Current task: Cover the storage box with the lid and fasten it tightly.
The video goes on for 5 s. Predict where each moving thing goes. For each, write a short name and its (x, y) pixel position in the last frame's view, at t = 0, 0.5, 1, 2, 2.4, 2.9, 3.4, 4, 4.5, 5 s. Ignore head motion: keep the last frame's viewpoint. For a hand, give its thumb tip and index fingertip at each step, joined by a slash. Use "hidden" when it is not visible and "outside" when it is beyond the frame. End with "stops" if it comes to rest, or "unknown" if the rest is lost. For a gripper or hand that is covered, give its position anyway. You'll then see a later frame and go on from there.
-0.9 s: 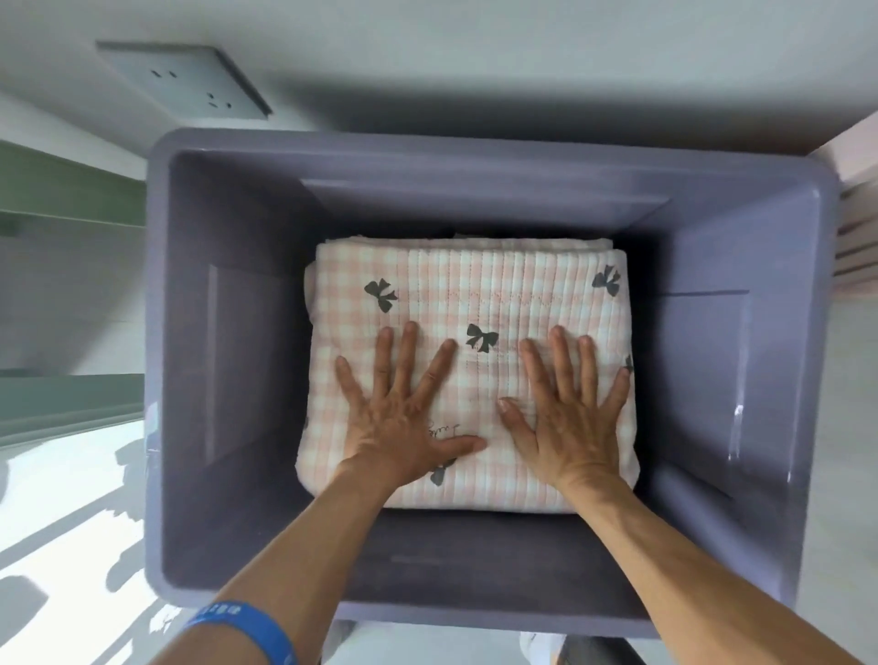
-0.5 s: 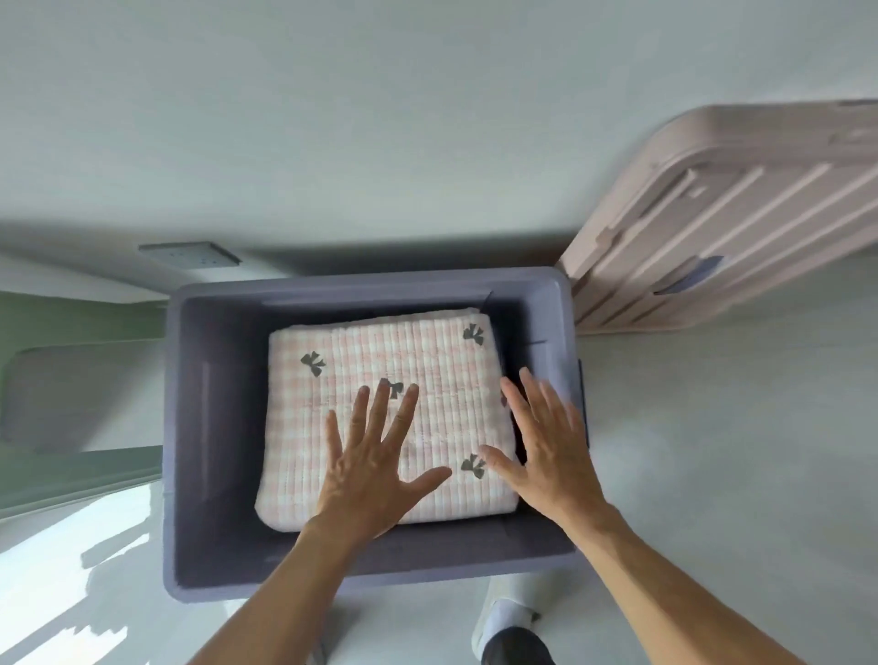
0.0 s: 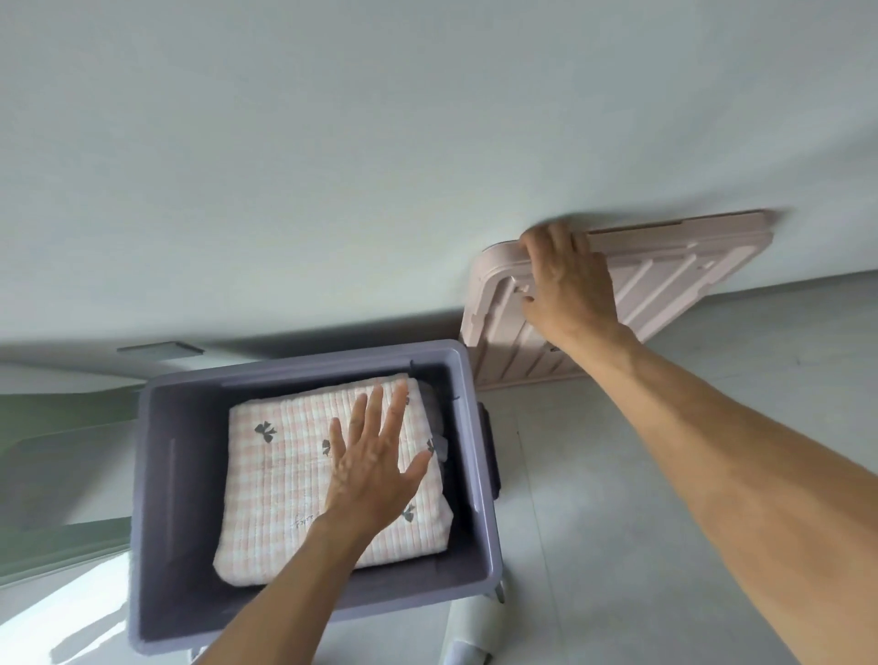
pink plastic storage box lid: (606, 299) (665, 363) (650, 470) outside (324, 614) (241, 559) (292, 483) (289, 481) (310, 480) (315, 476)
left hand: (428, 444)/(398, 378) (487, 556)/(473, 479) (470, 650)/(453, 571) outside/(545, 622) outside/(371, 569) (308, 556)/(281, 524) (343, 489)/(321, 466) (198, 555)/(152, 512) (215, 554)/(196, 488) (119, 527)/(109, 520)
right hand: (532, 290)/(531, 246) (585, 378)/(577, 331) (584, 493)/(568, 475) outside (513, 438)/(518, 447) (391, 429)/(426, 387) (435, 409)/(428, 358) (278, 502)/(271, 473) (299, 496)/(296, 468) (234, 561)/(188, 508)

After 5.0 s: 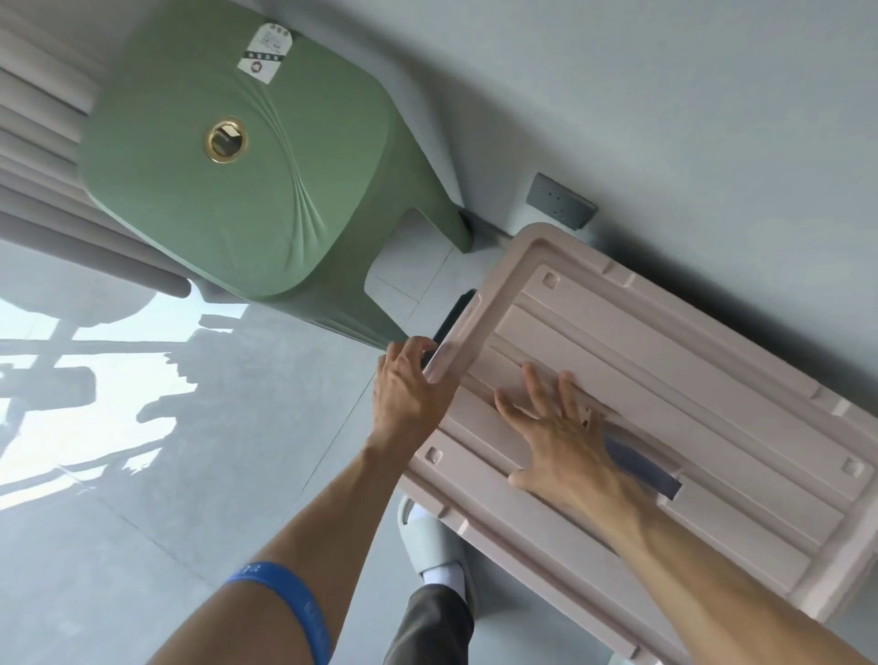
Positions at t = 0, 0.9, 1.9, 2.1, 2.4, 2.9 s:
left hand: (451, 366)/(435, 345) (454, 368)/(436, 339) (704, 570)/(715, 481) (703, 573)/(717, 483) (691, 572)/(717, 486) (521, 563)/(480, 485)
right hand: (510, 473)/(496, 388) (490, 471)/(486, 387) (825, 573)/(824, 578) (823, 573)/(855, 598) (828, 577)/(863, 603) outside

